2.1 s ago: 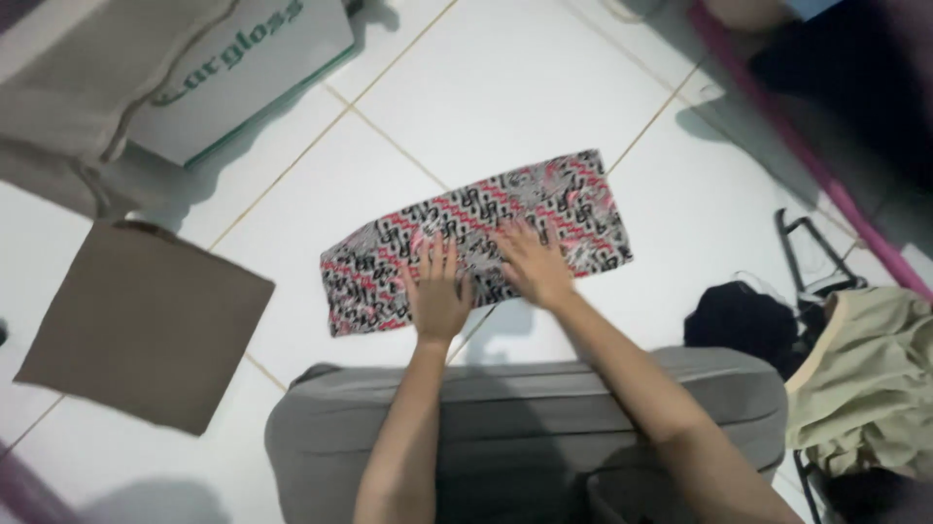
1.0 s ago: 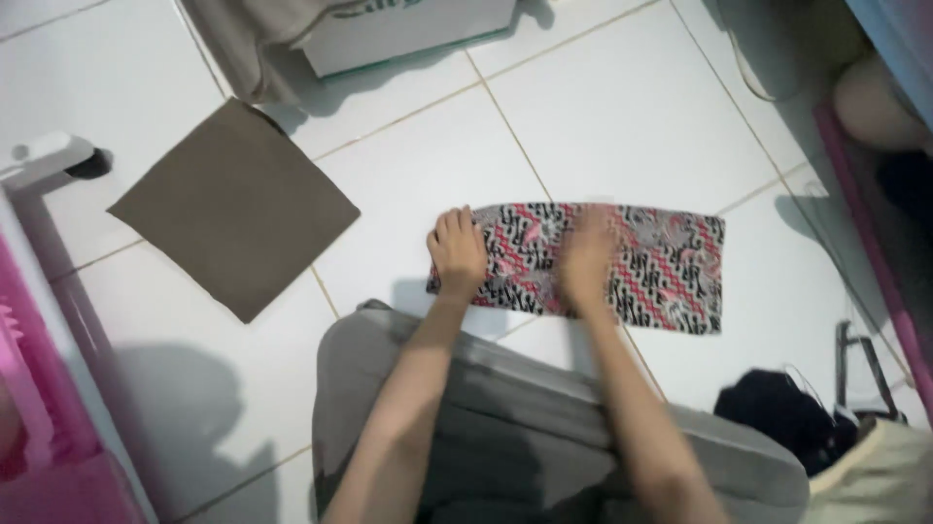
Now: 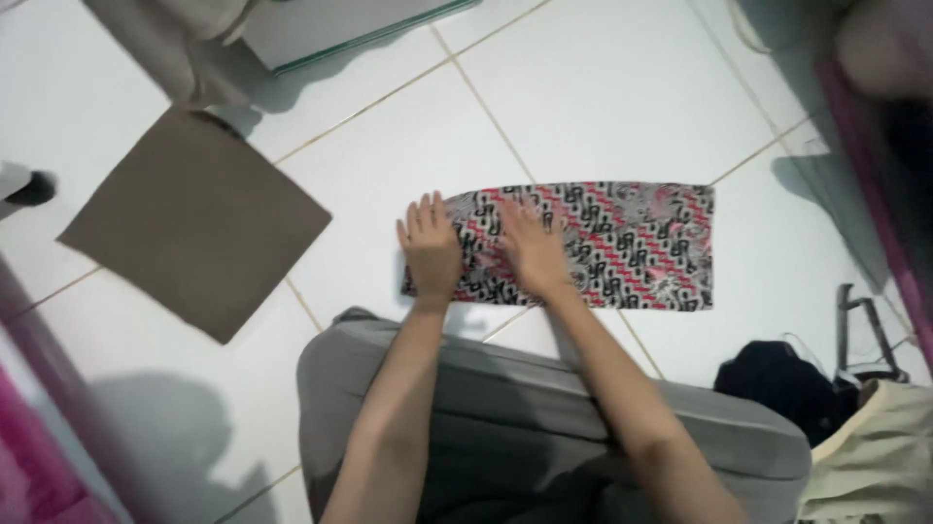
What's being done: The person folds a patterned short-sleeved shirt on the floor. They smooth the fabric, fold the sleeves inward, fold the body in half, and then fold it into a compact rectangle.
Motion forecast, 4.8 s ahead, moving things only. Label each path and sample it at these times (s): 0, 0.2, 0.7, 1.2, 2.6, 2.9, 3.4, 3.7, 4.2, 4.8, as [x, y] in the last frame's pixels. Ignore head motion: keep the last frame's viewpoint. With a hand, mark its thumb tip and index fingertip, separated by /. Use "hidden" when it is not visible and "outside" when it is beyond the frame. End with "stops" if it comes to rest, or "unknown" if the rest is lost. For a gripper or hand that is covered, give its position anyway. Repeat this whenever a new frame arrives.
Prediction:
red, black and gray patterned shirt: [561, 247] [561, 247] [561, 247] [561, 247] [596, 334] [579, 239] [577, 219] [569, 240] [579, 236] [579, 236]
left hand: [447, 224]/[436, 195] [446, 224]/[433, 196] [444, 227]/[431, 195] [443, 221]/[430, 192] [415, 245]/[386, 218] [414, 162]/[415, 168] [443, 181]/[409, 182] [447, 233]/[422, 230] [534, 254]/[538, 211] [513, 233]/[512, 192]
right hand: [505, 238]/[504, 203] [599, 215]/[607, 184] [561, 235]/[585, 211] [682, 249]/[699, 225] [815, 322]/[809, 315] [752, 210]/[746, 226] [696, 223]/[732, 208] [652, 262]/[676, 235] [537, 252]/[548, 216] [675, 185]/[689, 155]

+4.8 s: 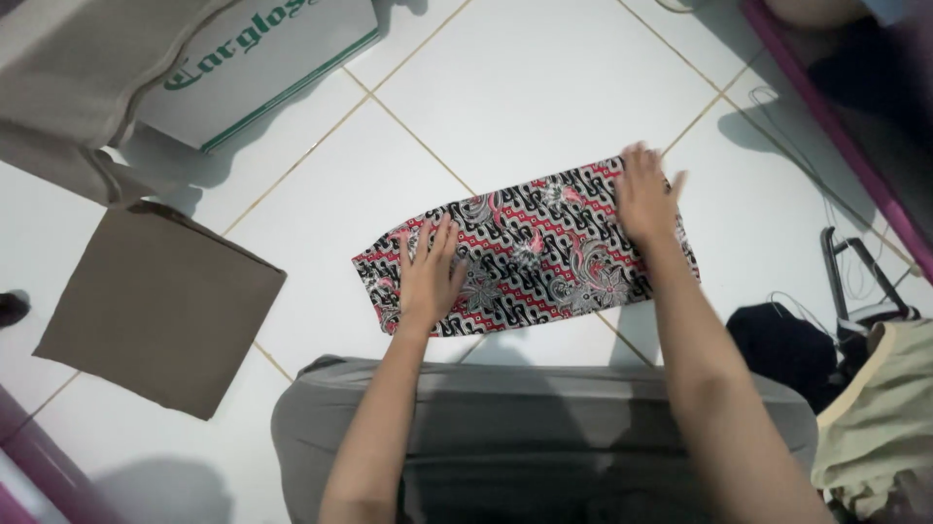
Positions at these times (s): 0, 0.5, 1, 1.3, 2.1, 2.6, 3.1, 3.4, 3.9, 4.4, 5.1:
red, black and gray patterned shirt: [528, 250] [528, 250] [528, 250] [528, 250] [528, 250] [528, 250] [528, 250] [528, 250] [527, 265] [545, 137] [510, 257]
left hand: [464, 263]/[453, 223] [467, 261]/[454, 223] [465, 262]/[454, 223] [462, 261]/[453, 225] [462, 259]/[451, 224] [462, 256]/[450, 220] [457, 259]/[445, 222] [451, 249]/[433, 210] [429, 261]/[437, 244] [409, 167]/[422, 136] [409, 313]/[421, 289]
right hand: [615, 180]/[624, 147] [527, 257]/[517, 224] [558, 253]/[571, 224] [540, 272]/[529, 240] [522, 213]/[518, 190] [523, 199]/[535, 187] [643, 235]/[664, 200] [630, 221]/[646, 172] [619, 195]/[612, 180] [712, 134]/[704, 115] [663, 295]/[651, 290]

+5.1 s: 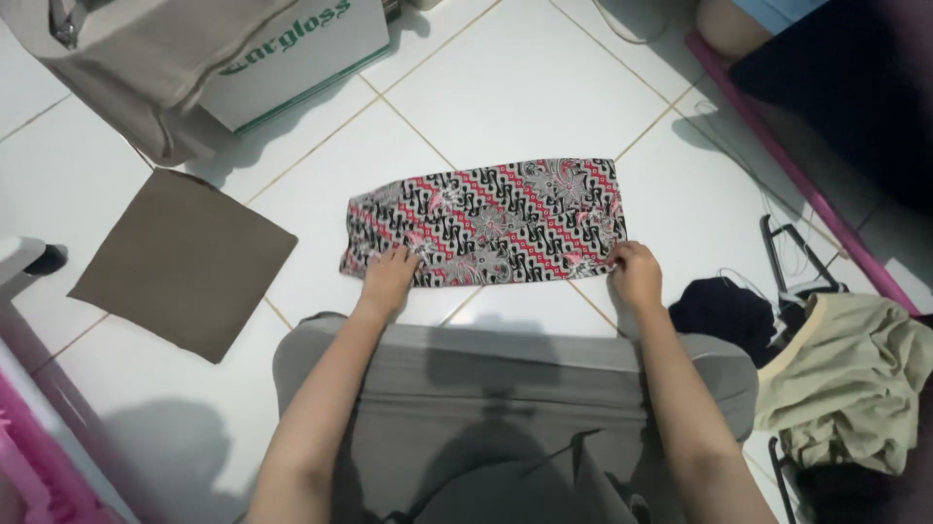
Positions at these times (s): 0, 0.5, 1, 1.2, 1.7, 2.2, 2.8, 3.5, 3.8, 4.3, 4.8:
red, black and gray patterned shirt: [487, 224] [487, 232] [487, 232] [484, 234] [481, 235] [481, 235] [481, 235] [486, 242] [512, 247] stops
left hand: [400, 277]/[411, 256] [472, 276]/[455, 275] [469, 277]/[460, 272] [467, 271]/[456, 272] [469, 270]/[452, 265] [466, 275]/[449, 270] [478, 286]/[477, 255] [420, 264]/[409, 230] [400, 253]/[357, 246] [413, 280]/[400, 275] [413, 278]/[399, 265]
right hand: [619, 263]/[609, 259] [590, 234]/[609, 221] [600, 218]/[608, 221] [602, 211]/[611, 213] [560, 221]/[570, 200] [567, 232]/[572, 203] [477, 259]/[476, 229] [597, 243]/[609, 215] [624, 253]/[643, 225] [454, 265]/[464, 230] [465, 252]/[468, 226]

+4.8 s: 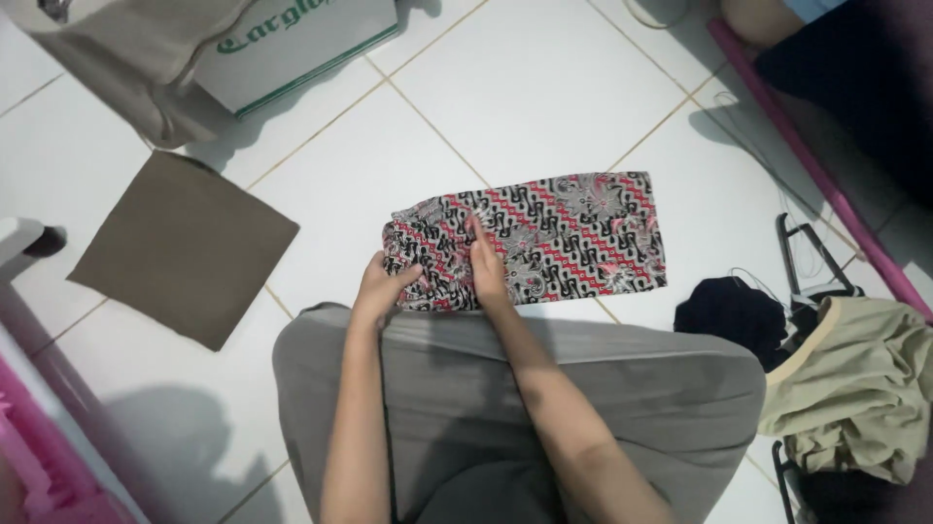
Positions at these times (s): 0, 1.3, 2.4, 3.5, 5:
red, black and gray patterned shirt: [525, 242] [522, 203] [523, 204] [520, 211] [518, 198]
left hand: [421, 267]/[406, 253] [463, 274]/[449, 265] [480, 239]/[466, 247] [506, 254]/[505, 223] [456, 259]/[448, 265]
right hand: [475, 240]/[478, 214] [549, 221]/[529, 223] [567, 225]/[577, 216] [514, 244]/[520, 212] [573, 273]/[580, 280]

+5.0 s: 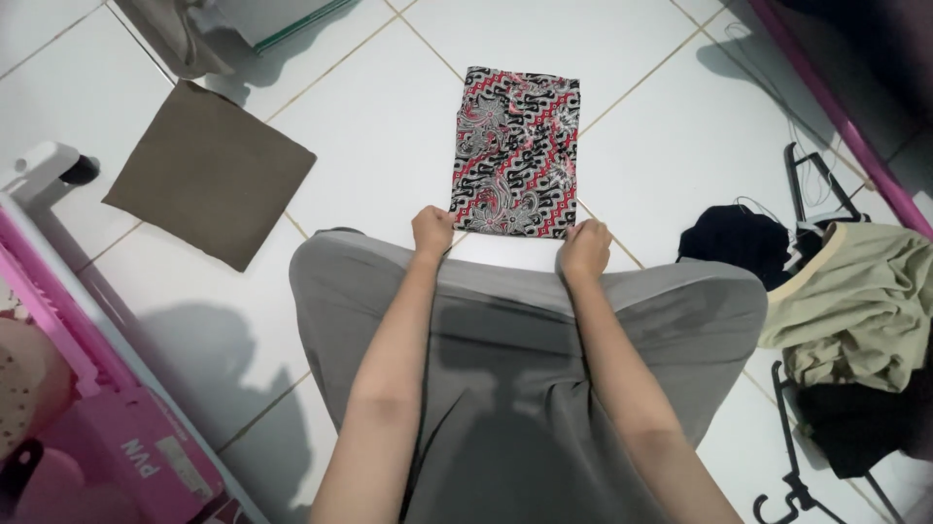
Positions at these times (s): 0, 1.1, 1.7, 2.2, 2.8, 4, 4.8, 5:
red, black and gray patterned shirt: [516, 153] [514, 154] [519, 147] [515, 175] [526, 167] [523, 191] stops
left hand: [455, 215]/[447, 221] [478, 199]/[472, 168] [462, 218]/[465, 197] [460, 231]/[455, 223] [440, 131]/[455, 153] [476, 237]/[480, 215] [484, 182]/[469, 207] [485, 183]/[470, 207]
right hand: [569, 226]/[576, 234] [530, 203]/[541, 171] [559, 237]/[551, 202] [585, 237]/[572, 226] [580, 181]/[589, 156] [557, 229]/[552, 202] [574, 200]/[574, 215] [574, 200]/[573, 216]

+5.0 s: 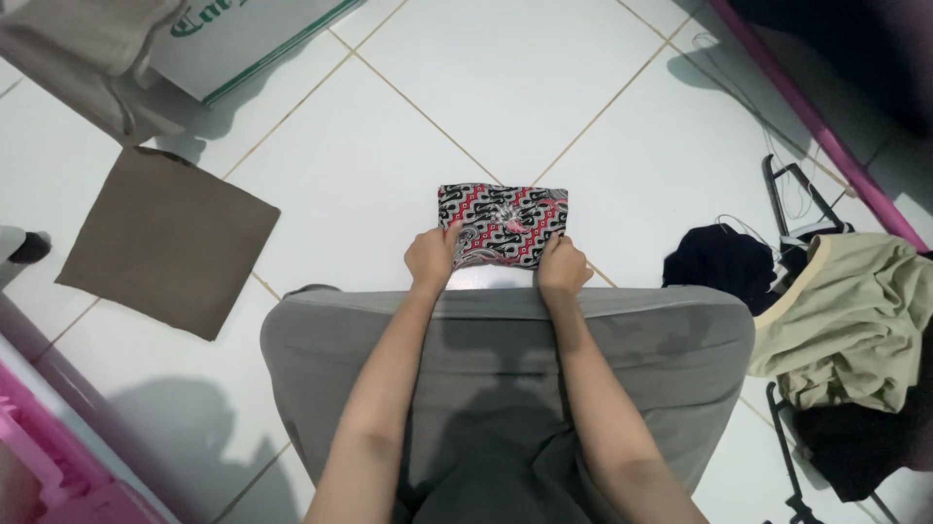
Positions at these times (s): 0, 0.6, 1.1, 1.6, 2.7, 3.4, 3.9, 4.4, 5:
left hand: [460, 222]/[447, 245] [506, 221]/[480, 187] [514, 242]/[511, 204] [487, 212]/[468, 178] [489, 212]/[468, 178] [506, 229]/[501, 200] [501, 225]/[490, 189] [457, 206]/[432, 179] [480, 237]/[462, 211]
right hand: [555, 231]/[557, 246] [552, 230]/[557, 245] [494, 217]/[499, 190] [535, 206]/[553, 180] [543, 204]/[553, 179] [516, 213]/[527, 176] [514, 215]/[525, 185] [544, 210]/[563, 185] [447, 225]/[431, 207]

